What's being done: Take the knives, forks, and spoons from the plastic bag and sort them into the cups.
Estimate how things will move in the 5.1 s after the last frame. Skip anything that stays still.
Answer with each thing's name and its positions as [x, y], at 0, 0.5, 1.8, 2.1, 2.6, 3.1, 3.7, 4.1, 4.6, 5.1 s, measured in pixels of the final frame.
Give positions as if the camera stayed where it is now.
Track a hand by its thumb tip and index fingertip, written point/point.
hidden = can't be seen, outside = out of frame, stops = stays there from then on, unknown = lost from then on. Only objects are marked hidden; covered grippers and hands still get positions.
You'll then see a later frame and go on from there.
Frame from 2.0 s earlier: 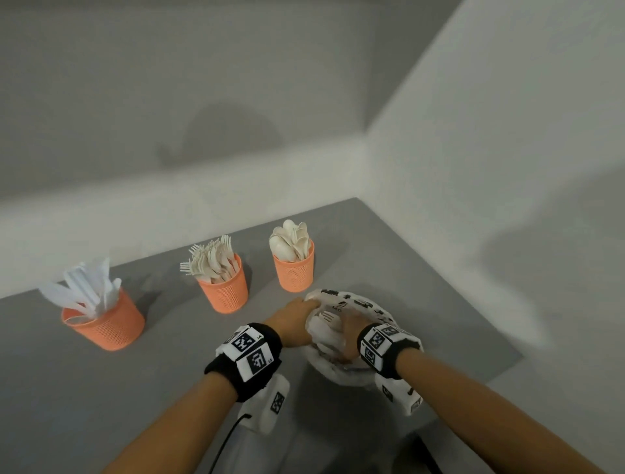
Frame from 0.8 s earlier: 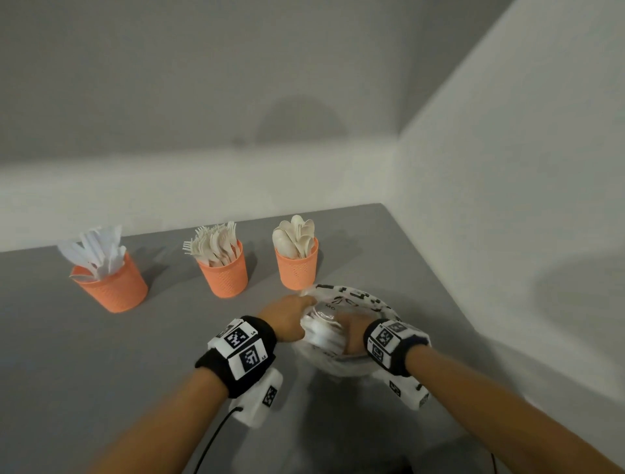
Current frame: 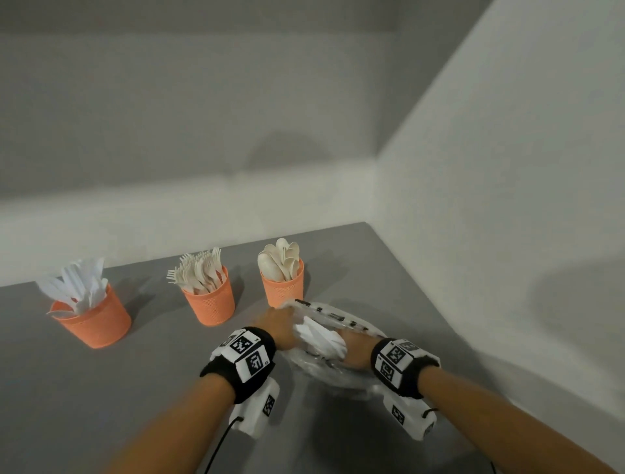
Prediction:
clear printed plastic bag: [337, 347] [344, 350] [370, 320] stops
bundle of white plastic cutlery: [322, 338] [329, 332] [372, 255] [300, 253] [178, 280] [114, 297] [121, 302] [112, 311] [161, 309] [159, 314]
left hand: [297, 335]/[294, 311] [302, 339]/[314, 316] [308, 259]/[318, 268] [269, 259]/[299, 274] [164, 302]/[182, 300] [120, 312]/[130, 317] [127, 343]/[136, 330] [139, 332]/[141, 332] [115, 298]/[118, 306] [135, 303]/[143, 316]
right hand: [322, 360]/[323, 342] [335, 359]/[327, 332] [355, 251]/[355, 238] [280, 242]/[285, 229] [133, 279]/[161, 265] [64, 315]/[80, 304] [100, 305]/[102, 308] [77, 319]/[82, 325] [131, 315]/[135, 313] [125, 321]/[134, 308]

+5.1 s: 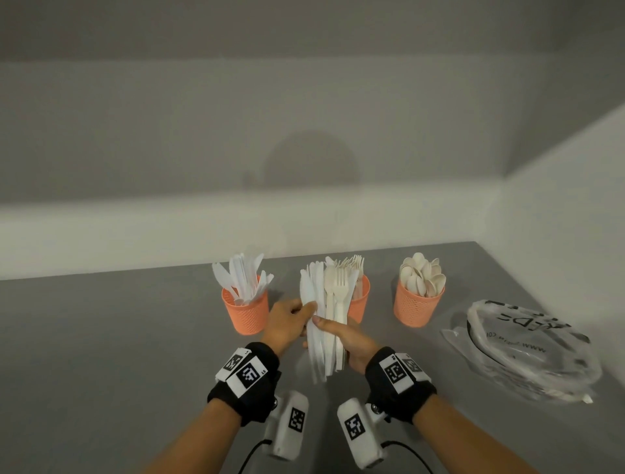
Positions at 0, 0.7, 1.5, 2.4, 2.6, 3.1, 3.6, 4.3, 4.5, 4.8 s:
bundle of white plastic cutlery: [334, 315] [336, 304] [320, 293] [316, 294] [317, 294] [322, 295] [332, 300] [344, 299] [336, 297] [324, 296]
small bunch of white plastic knives: [311, 318] [289, 301] [235, 272] hidden hidden hidden hidden hidden hidden hidden
small bunch of white plastic knives: hidden hidden hidden hidden hidden hidden [306, 298] [201, 238] [207, 247] [230, 271]
left hand: [311, 302]/[315, 314] [287, 280]/[296, 283] [246, 254]/[239, 256] [235, 263]/[229, 241] [242, 263]/[233, 246] [258, 237]/[254, 224] [302, 268]/[306, 274] [185, 197]/[195, 220] [199, 212]/[212, 239] [232, 252]/[230, 250]
right hand: [310, 318]/[308, 306] [313, 308]/[309, 305] [305, 294]/[300, 294] [300, 296]/[295, 293] [301, 294]/[294, 291] [306, 294]/[298, 292] [310, 299]/[302, 296] [324, 297]/[329, 309] [318, 294]/[318, 305] [306, 294]/[306, 305]

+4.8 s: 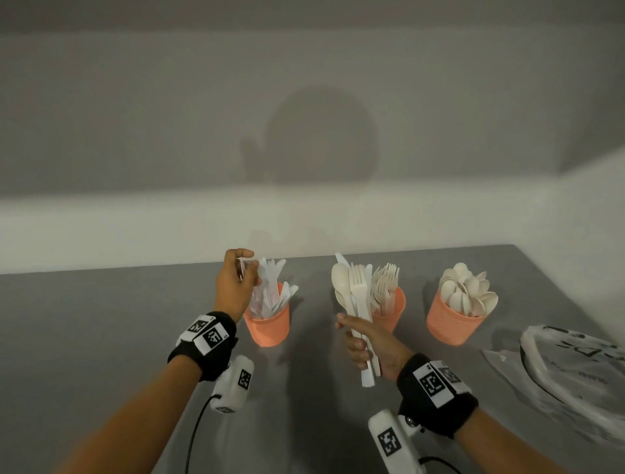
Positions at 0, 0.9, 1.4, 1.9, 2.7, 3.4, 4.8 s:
bundle of white plastic cutlery: [359, 318] [343, 315] [326, 328] [344, 320] [349, 339] [360, 337] [363, 324]
small bunch of white plastic knives: hidden hidden hidden hidden [319, 308] [282, 305] [259, 277]
left hand: [252, 260]/[250, 257] [280, 257]/[265, 239] [334, 296]/[337, 288] [327, 264]/[334, 286] [314, 293]/[318, 302] [298, 269]/[293, 281] [248, 229]/[257, 250]
right hand: [338, 313]/[339, 327] [323, 308]/[327, 326] [306, 345]/[305, 357] [325, 326]/[320, 325] [334, 334]/[330, 348] [334, 333]/[341, 338] [353, 305]/[344, 320]

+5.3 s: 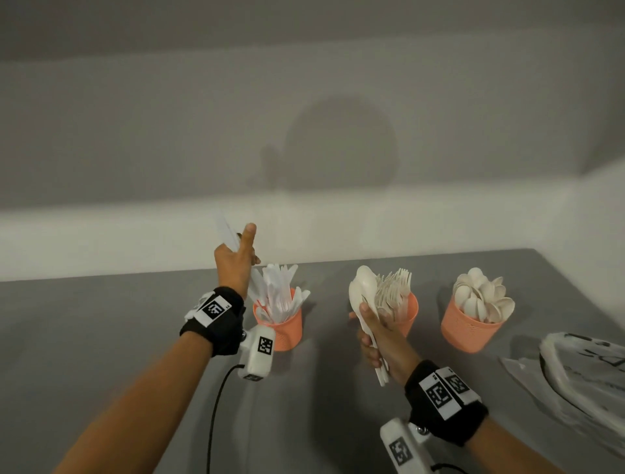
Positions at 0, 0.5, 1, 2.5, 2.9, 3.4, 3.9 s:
bundle of white plastic cutlery: [369, 323] [362, 327] [357, 328] [381, 358] [410, 349] [388, 347] [403, 318]
left hand: [251, 223]/[251, 249] [270, 251]/[270, 251] [294, 287]/[274, 270] [383, 323]/[379, 317] [389, 294]/[394, 311] [385, 303]/[389, 306] [394, 303]/[386, 307]
right hand: [361, 302]/[349, 317] [354, 307]/[342, 321] [348, 307]/[336, 322] [363, 363]/[364, 370] [390, 334]/[387, 342] [374, 324]/[369, 345] [385, 322]/[393, 307]

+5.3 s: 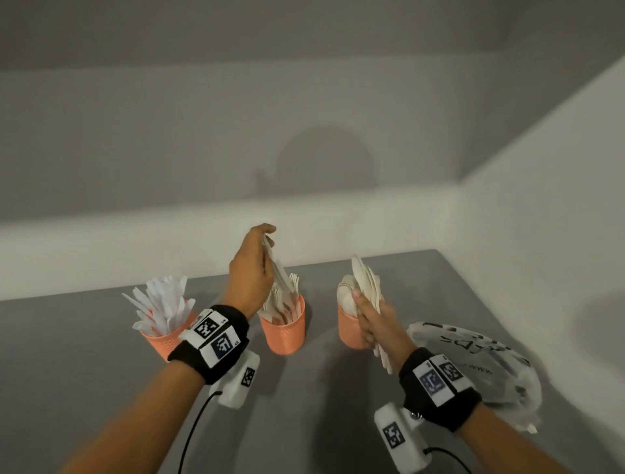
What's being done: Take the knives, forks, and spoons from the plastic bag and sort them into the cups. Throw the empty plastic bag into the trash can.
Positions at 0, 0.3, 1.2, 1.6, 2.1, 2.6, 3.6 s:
bundle of white plastic cutlery: [372, 309] [398, 272] [384, 271] [364, 279] hidden hidden hidden
small bunch of cream plastic forks: [277, 272] [288, 289] hidden hidden hidden hidden hidden
left hand: [259, 250]/[271, 229] [277, 278]/[290, 256] [285, 292]/[292, 284] [291, 296]/[293, 285] [304, 287]/[276, 268] [303, 287]/[294, 272] [284, 356]/[290, 346]
right hand: [353, 288]/[362, 313] [380, 249]/[390, 284] [364, 257]/[371, 275] [358, 269]/[355, 262] [338, 282]/[348, 264] [344, 284]/[343, 269] [361, 289]/[350, 284]

